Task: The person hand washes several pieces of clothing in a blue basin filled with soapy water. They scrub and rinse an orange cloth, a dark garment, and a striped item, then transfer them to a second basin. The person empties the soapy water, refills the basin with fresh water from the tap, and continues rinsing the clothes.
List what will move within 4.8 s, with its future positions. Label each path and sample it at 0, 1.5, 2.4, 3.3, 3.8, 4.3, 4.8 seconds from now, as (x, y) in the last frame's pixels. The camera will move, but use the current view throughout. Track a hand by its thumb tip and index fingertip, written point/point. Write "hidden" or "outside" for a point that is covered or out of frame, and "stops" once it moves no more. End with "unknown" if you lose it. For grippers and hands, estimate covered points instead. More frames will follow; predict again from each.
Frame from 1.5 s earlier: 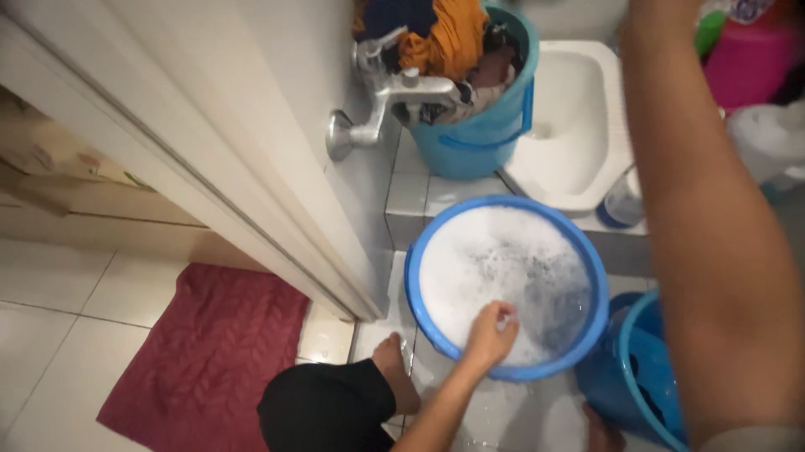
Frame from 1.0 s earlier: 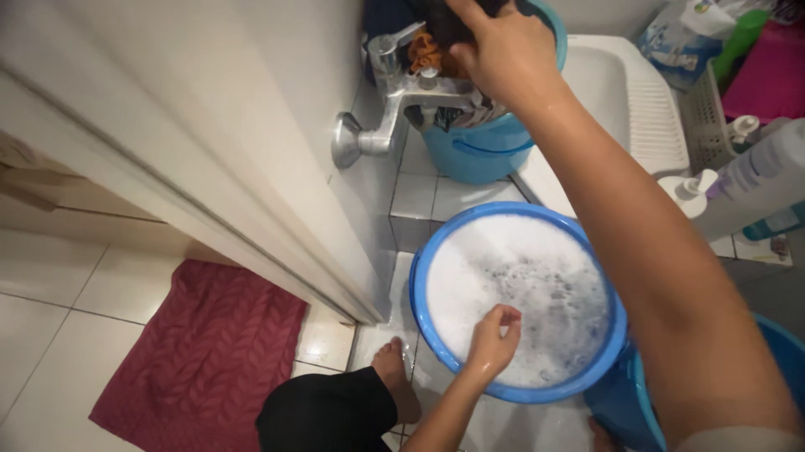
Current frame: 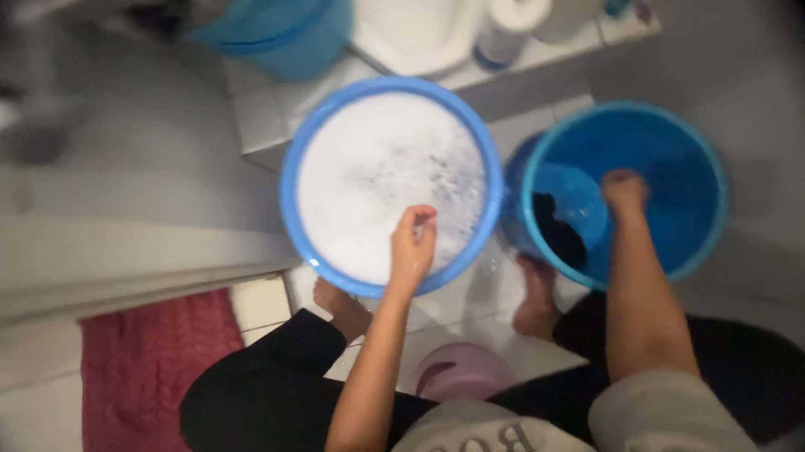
black garment: (557, 234) (418, 157) (410, 160) (399, 171) (420, 163) (399, 163) (407, 182)
left hand: (431, 224)/(431, 217) (363, 180)/(353, 169) (367, 191)/(353, 187) (411, 228)/(399, 201) (401, 226)/(396, 221) (359, 116)/(376, 97) (391, 202)/(372, 186)
right hand: (604, 172)/(609, 174) (474, 160)/(466, 124) (430, 179)/(424, 167) (393, 152)/(384, 137) (426, 193)/(429, 185) (434, 190)/(417, 127) (414, 178)/(398, 139)

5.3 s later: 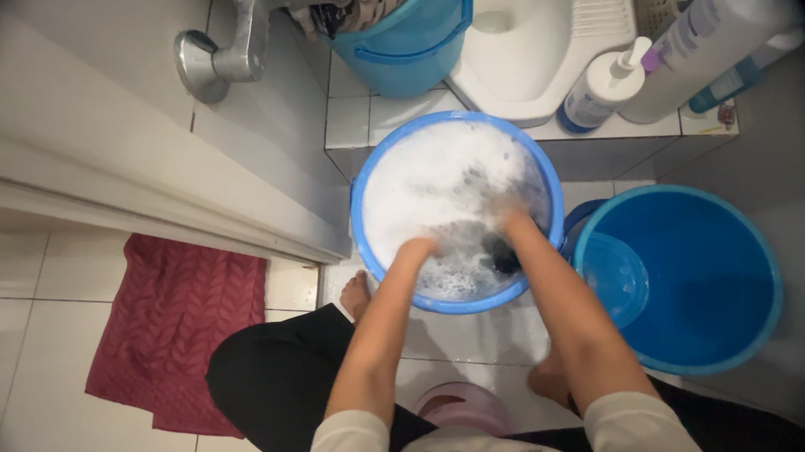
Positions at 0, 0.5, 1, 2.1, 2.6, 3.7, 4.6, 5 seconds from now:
black garment: (493, 249) (510, 188) (470, 184) (540, 199) (540, 186) hidden hidden hidden
small grey garment with black stripes: (595, 301) (595, 301) (595, 301) (595, 301) (595, 301) (595, 301) (595, 301) (607, 275)
left hand: (439, 234)/(438, 227) (508, 157)/(511, 132) (359, 203)/(356, 191) (559, 204)/(553, 176) (496, 195)/(500, 173) (529, 248)/(544, 232) (502, 254)/(509, 243) (480, 247)/(487, 236)
right hand: (489, 213)/(489, 200) (473, 246)/(549, 186) (494, 172)/(512, 133) (547, 177)/(516, 169) (560, 170)/(546, 158) unknown

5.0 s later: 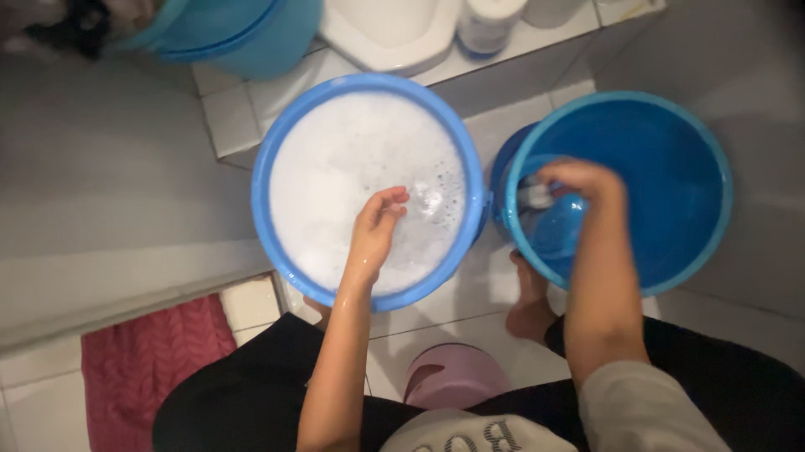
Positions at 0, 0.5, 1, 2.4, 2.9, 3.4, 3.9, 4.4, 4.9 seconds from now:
small grey garment with black stripes: (538, 192) (364, 175) (378, 195) (353, 219) (325, 244) (323, 210) (235, 46) outside hidden
left hand: (397, 209)/(403, 193) (396, 198)/(366, 171) (389, 229)/(388, 226) (367, 187)/(401, 189) (377, 167)/(396, 168) (413, 175)/(417, 170) (345, 189)/(325, 173) (307, 185)/(296, 176) (318, 207)/(271, 184)
right hand: (540, 175)/(537, 178) (392, 137)/(387, 110) (397, 177)/(405, 156) (400, 146)/(387, 147) (380, 144)/(370, 142) (351, 170)/(364, 161) outside outside (633, 156)/(701, 115)

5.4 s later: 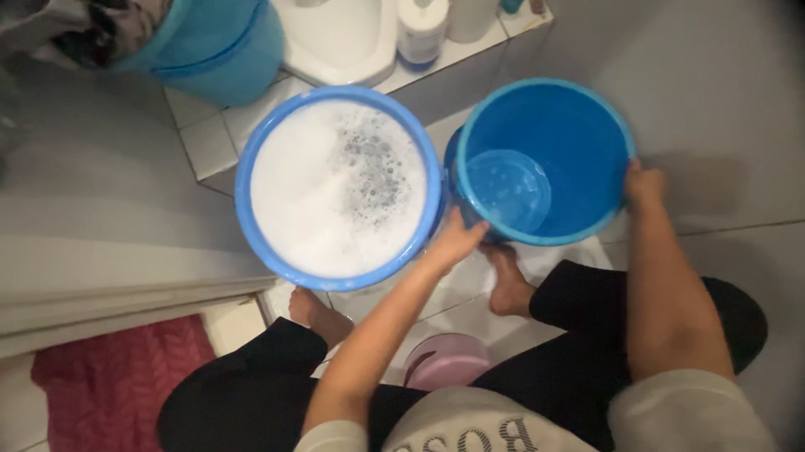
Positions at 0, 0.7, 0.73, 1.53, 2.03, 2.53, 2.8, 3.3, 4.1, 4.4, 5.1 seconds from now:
blue bucket with duck print: (340, 188) (340, 188) (340, 188) (340, 188) (340, 188) (340, 188) (340, 188) (340, 188) (360, 187) (350, 185) (368, 216)
teal plastic bucket: (543, 162) (537, 155) (533, 156) (582, 114) (536, 142) (633, 127) (713, 135) (668, 338) (684, 308) stops
left hand: (481, 220)/(461, 200) (498, 250)/(499, 253) (498, 250)/(500, 254) (510, 222)/(521, 225) (504, 233)/(500, 226) (511, 200)/(464, 152) (550, 206)/(539, 153) (383, 190)/(387, 169) (322, 252)/(289, 267) (344, 275)/(339, 268) (316, 293)/(310, 286)
right hand: (627, 161)/(631, 163) (596, 114)/(606, 120) (588, 112)/(599, 117) (456, 154)/(482, 152) (566, 133)/(587, 143) outside outside outside (403, 280)/(397, 263) (397, 266)/(398, 268) (377, 316)/(378, 316)

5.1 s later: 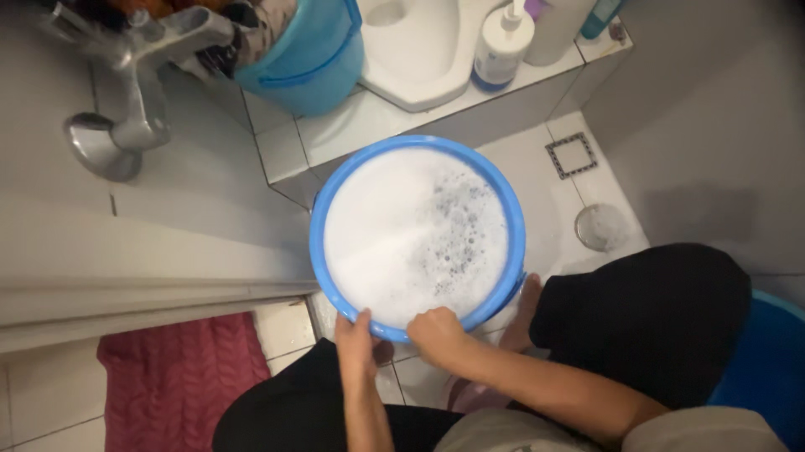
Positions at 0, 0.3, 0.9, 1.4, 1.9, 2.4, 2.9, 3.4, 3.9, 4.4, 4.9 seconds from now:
blue bucket with duck print: (418, 237) (421, 228) (422, 223) (429, 221) (432, 221) (435, 216) (441, 213) (446, 212) (450, 210) (452, 210) (457, 211)
left hand: (366, 311)/(357, 302) (355, 289)/(363, 287) (352, 271)/(359, 270) (357, 259)/(364, 261) (359, 257)/(363, 261) (365, 243)/(370, 250) (372, 230)/(376, 238) (377, 223)/(380, 226) (386, 216)/(389, 221) (389, 213)/(391, 220) (416, 215)/(408, 210)
right hand: (424, 339)/(424, 339) (421, 330)/(423, 328) (417, 316)/(419, 314) (420, 312)/(424, 307) (420, 310)/(423, 306) (422, 301)/(428, 294) (427, 291)/(429, 286) (419, 254)/(424, 254) (453, 252)/(426, 230) (429, 175)/(437, 173) (377, 202)/(390, 192)

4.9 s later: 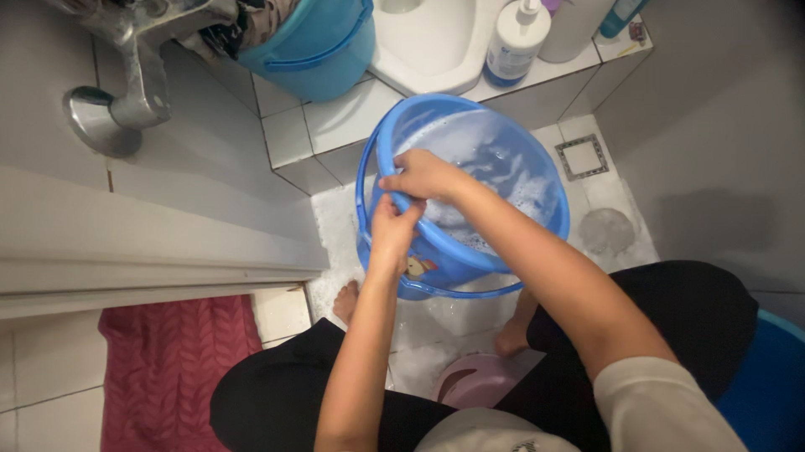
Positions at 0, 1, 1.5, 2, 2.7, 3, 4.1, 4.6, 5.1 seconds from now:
blue bucket with duck print: (463, 198) (468, 198) (471, 199) (473, 199) (483, 197) (485, 196) (478, 202) (482, 201) (488, 199)
left hand: (421, 199)/(414, 195) (442, 190)/(434, 194) (458, 197)/(453, 192) (466, 197)/(458, 199) (476, 200)/(478, 198) (480, 198)/(487, 193) (392, 237)/(390, 245) (396, 242)/(390, 242) (402, 241)/(395, 237)
right hand: (382, 185)/(396, 176) (408, 173)/(417, 163) (429, 171)/(437, 161) (438, 171)/(446, 161) (460, 170)/(461, 160) (467, 168)/(468, 158) (506, 149)/(509, 140) (517, 145)/(525, 136) (534, 139)/(541, 132)

